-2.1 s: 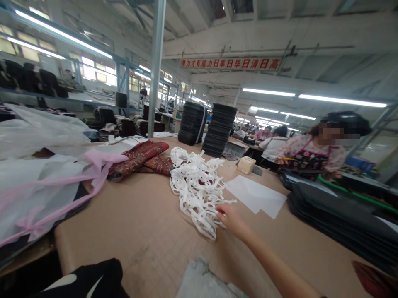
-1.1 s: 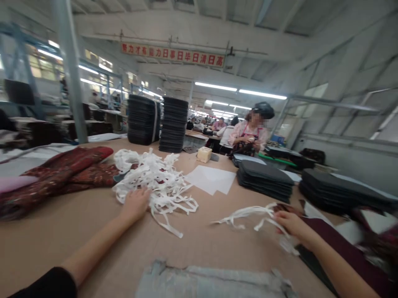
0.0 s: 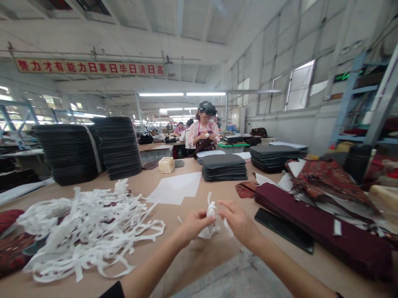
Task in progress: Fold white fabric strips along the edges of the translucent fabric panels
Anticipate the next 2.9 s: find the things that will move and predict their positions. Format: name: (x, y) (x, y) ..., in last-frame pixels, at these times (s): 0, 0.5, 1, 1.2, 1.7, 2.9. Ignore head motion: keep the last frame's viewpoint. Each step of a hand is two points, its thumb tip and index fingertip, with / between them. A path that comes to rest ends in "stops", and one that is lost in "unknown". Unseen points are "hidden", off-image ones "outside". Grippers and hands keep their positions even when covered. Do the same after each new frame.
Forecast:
white fabric strip: (211, 215) (184, 200) (218, 222) (203, 219) (181, 240) (179, 211)
left hand: (217, 217)/(216, 222) (181, 203)/(178, 203) (221, 215)/(218, 218) (184, 203)/(180, 210) (155, 227)/(152, 229) (125, 215)/(120, 216)
right hand: (223, 218)/(215, 216) (273, 179)/(272, 182) (218, 236)/(213, 241) (220, 238)/(216, 242) (210, 239)/(206, 239) (229, 206)/(233, 209)

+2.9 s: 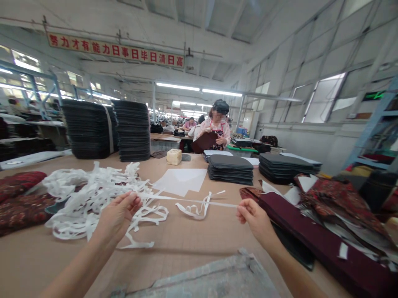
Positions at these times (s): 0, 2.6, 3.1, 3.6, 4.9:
white fabric strip: (190, 200) outside (189, 297) (191, 296) (206, 292)
left hand: (141, 195)/(137, 194) outside outside outside outside/(211, 296)

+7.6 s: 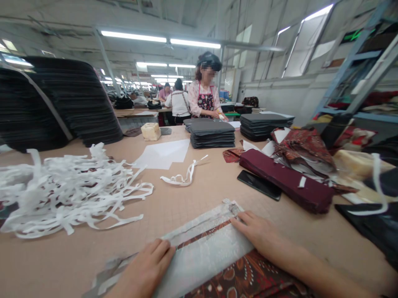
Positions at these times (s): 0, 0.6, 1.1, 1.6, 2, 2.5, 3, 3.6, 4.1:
translucent panel with patterned fabric: (190, 257) (178, 268) (190, 245) (193, 244) (190, 244) (191, 247) (189, 251) (201, 241) (197, 250)
left hand: (160, 259)/(178, 251) (115, 290)/(126, 276) (103, 288)/(105, 277) (107, 284)/(109, 282) (100, 288)/(104, 287) (106, 285)/(108, 286) (109, 292)/(116, 283) (109, 291)/(123, 275) (148, 255)/(148, 266)
right hand: (247, 225)/(232, 222) (212, 230)/(204, 242) (132, 265)/(128, 272) (130, 284)/(119, 290) (128, 259)/(116, 270) (121, 265)/(113, 279) (123, 260)/(120, 268) (154, 273)/(143, 274) (242, 224)/(235, 228)

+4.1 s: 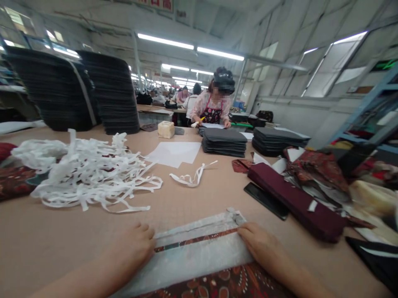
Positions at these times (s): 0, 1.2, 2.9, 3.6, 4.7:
white fabric strip: (191, 180) (191, 180) (184, 173) (201, 163) (204, 171)
translucent panel with patterned fabric: (196, 252) (196, 241) hidden hidden hidden
left hand: (152, 245)/(150, 256) (236, 234)/(239, 232) (182, 206)/(182, 200) (187, 171)/(183, 177) (206, 171)/(203, 177)
right hand: (246, 237)/(237, 239) (243, 221)/(242, 220) (189, 180)/(185, 182) (219, 167)/(220, 166) (207, 170)/(206, 169)

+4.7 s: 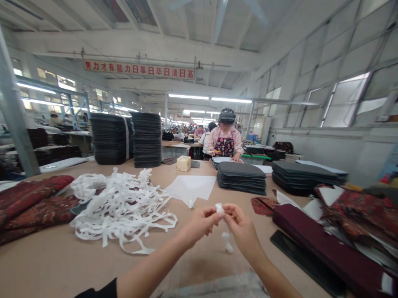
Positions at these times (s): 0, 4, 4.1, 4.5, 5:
white fabric strip: (220, 211) outside outside outside outside
left hand: (222, 212)/(219, 218) outside outside outside outside

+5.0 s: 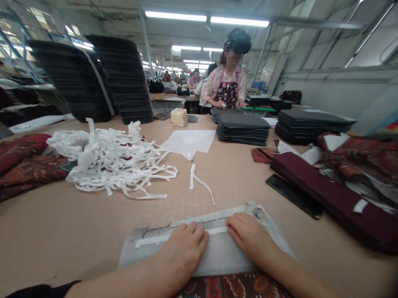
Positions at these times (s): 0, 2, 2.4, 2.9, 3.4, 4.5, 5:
white fabric strip: (210, 232) (215, 230) (260, 227) hidden hidden hidden hidden
translucent panel with patterned fabric: (215, 250) (212, 242) (233, 246) (228, 247) (230, 248) (207, 244) (215, 235)
left hand: (199, 262)/(207, 239) (171, 242)/(177, 247) (254, 230)/(251, 225) (261, 224)/(256, 223) (259, 225)/(257, 224) (152, 244)/(168, 240) (151, 259)/(154, 251)
right hand: (231, 227)/(230, 232) (277, 229)/(273, 235) (286, 241)/(282, 246) (284, 244)/(274, 240) (274, 228)/(266, 229) (278, 234)/(260, 226) (168, 252)/(162, 253)

